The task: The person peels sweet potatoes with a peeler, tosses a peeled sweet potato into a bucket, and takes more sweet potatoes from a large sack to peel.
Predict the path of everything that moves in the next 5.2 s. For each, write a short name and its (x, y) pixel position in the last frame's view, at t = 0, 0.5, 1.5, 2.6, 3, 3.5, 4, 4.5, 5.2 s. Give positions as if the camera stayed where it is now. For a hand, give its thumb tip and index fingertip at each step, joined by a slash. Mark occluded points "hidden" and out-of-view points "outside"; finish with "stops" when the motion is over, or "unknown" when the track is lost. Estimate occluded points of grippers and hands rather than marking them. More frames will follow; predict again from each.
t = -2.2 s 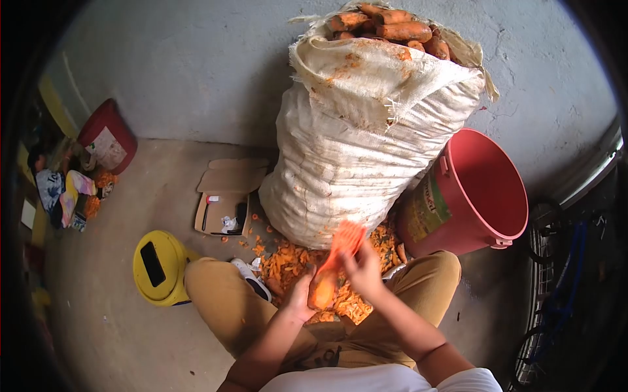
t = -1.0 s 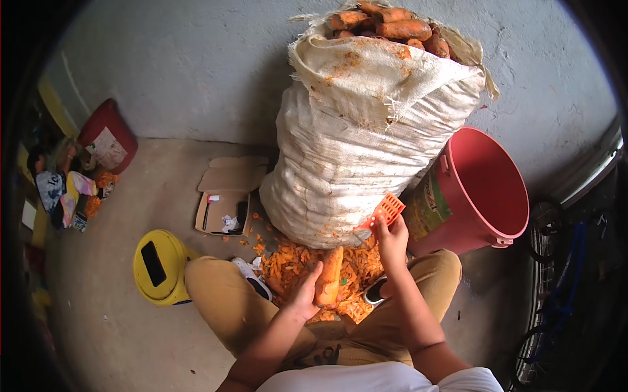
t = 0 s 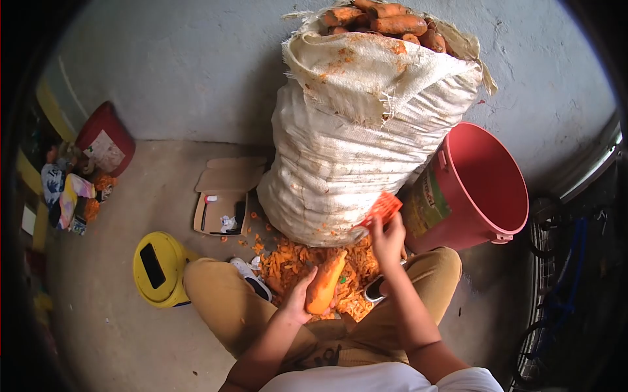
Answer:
orange plastic peeler: (379, 213) (367, 217) (397, 204) (376, 211) (349, 241) (356, 232) (348, 234) (350, 231) (345, 244)
left hand: (311, 268)/(335, 276) (312, 266)/(335, 273) (318, 267)/(337, 272) (319, 267)/(341, 274) (315, 264)/(333, 266) (316, 269)/(328, 267) (346, 290)/(338, 271) (338, 285)/(328, 273) (324, 282)/(316, 269)
right hand: (378, 214)/(381, 211) (365, 220)/(367, 217) (393, 207)/(394, 202) (375, 213)/(377, 211) (348, 244)/(349, 233) (356, 232)/(357, 225) (352, 231)/(354, 225) (351, 231)/(349, 225) (351, 237)/(349, 234)

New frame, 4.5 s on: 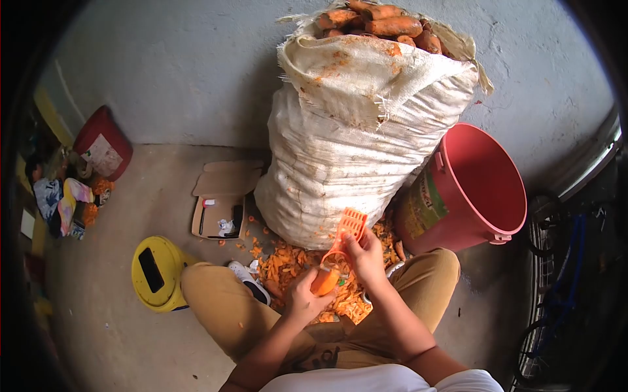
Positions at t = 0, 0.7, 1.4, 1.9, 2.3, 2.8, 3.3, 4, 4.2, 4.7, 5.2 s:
orange plastic peeler: (346, 235) (341, 248) (331, 247) (330, 236) (326, 240) (350, 224) (344, 273) (363, 252) (365, 250) (356, 248) (358, 235)
peeled orange sweet potato: (326, 279) (321, 280) (322, 301) (318, 303) (324, 301) (319, 299) (322, 280) (339, 277) (340, 277) (332, 280) (325, 282)
left hand: (335, 289)/(325, 277) (321, 286)/(313, 273) (325, 308)/(336, 300) (316, 317)/(330, 312) (329, 308)/(335, 303) (317, 302)/(330, 302) (337, 284)/(329, 267) (348, 291)/(331, 273) (343, 291)/(332, 272) (320, 266)/(340, 263) (315, 263)/(337, 272)
right hand: (347, 235)/(346, 229) (347, 240)/(345, 238) (335, 237)/(329, 235) (338, 226)/(326, 231) (332, 231)/(331, 230) (361, 216)/(352, 218) (343, 258)/(327, 259) (368, 241)/(355, 241) (368, 239)/(359, 239) (362, 235)/(348, 235) (367, 225)/(356, 223)

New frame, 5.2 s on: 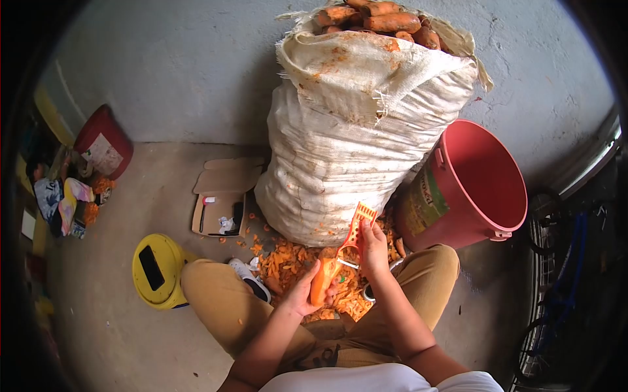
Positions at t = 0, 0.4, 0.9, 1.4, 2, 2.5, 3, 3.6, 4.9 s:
orange plastic peeler: (357, 231) (339, 243) (352, 228) (398, 206) (367, 216) (385, 209) (385, 211) (396, 211) (338, 237)
left hand: (314, 259)/(337, 268) (311, 260)/(335, 268) (316, 257)/(340, 268) (305, 271)/(328, 283) (340, 297)/(336, 274) (336, 298)/(333, 268) (332, 293)/(325, 270) (325, 289)/(314, 268) (328, 280)/(318, 267)
right hand: (366, 221)/(356, 219) (346, 236)/(347, 235) (360, 221)/(357, 226) (404, 204)/(401, 208) (373, 213)/(370, 217) (389, 206)/(384, 209) (393, 207)/(384, 206) (403, 206)/(395, 209) (345, 223)/(335, 232)

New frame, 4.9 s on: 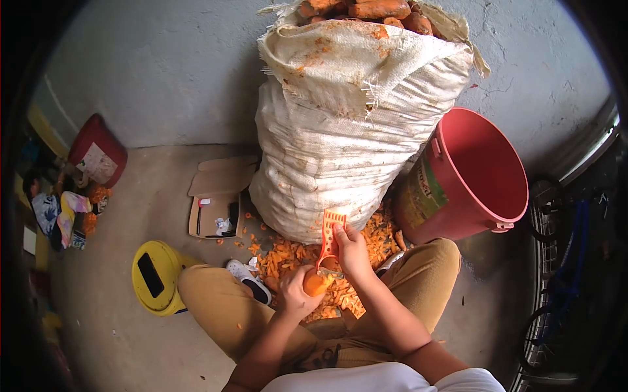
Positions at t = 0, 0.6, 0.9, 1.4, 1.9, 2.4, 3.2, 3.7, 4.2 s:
orange plastic peeler: (332, 238) (337, 237) (376, 218) (351, 234) (356, 236) (374, 266) (396, 211) (383, 211) (382, 208)
peeled orange sweet potato: (316, 282) (317, 282) (313, 295) (307, 279) (308, 280) (355, 263) hidden hidden hidden
left hand: (324, 282)/(313, 270) (321, 280)/(309, 269) (325, 292)/(311, 281) (290, 263)/(316, 262) (300, 265)/(314, 265) (357, 287)/(346, 251) (298, 30)/(294, 17) (320, 64)/(319, 61) (317, 16)/(309, 19)
right hand: (338, 223)/(329, 233) (349, 226)/(337, 234) (388, 205)/(375, 210) (362, 219)/(353, 228) (367, 220)/(356, 225) (382, 251)/(363, 253) (403, 200)/(391, 201) (385, 199)/(378, 204) (385, 199)/(377, 204)

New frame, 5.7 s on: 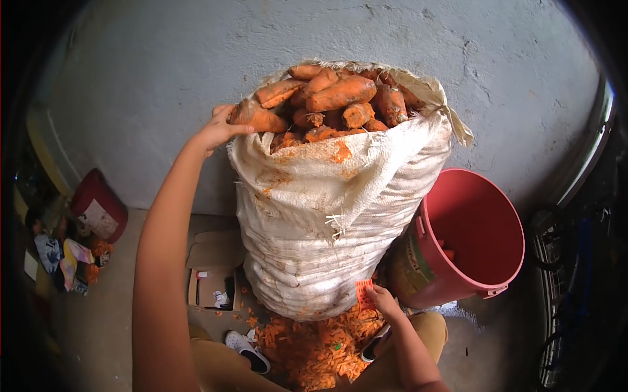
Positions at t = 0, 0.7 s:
unpeeled dirty sweet potato: (257, 118) (257, 131)
left hand: (253, 128)/(238, 108) (258, 146)/(245, 118)

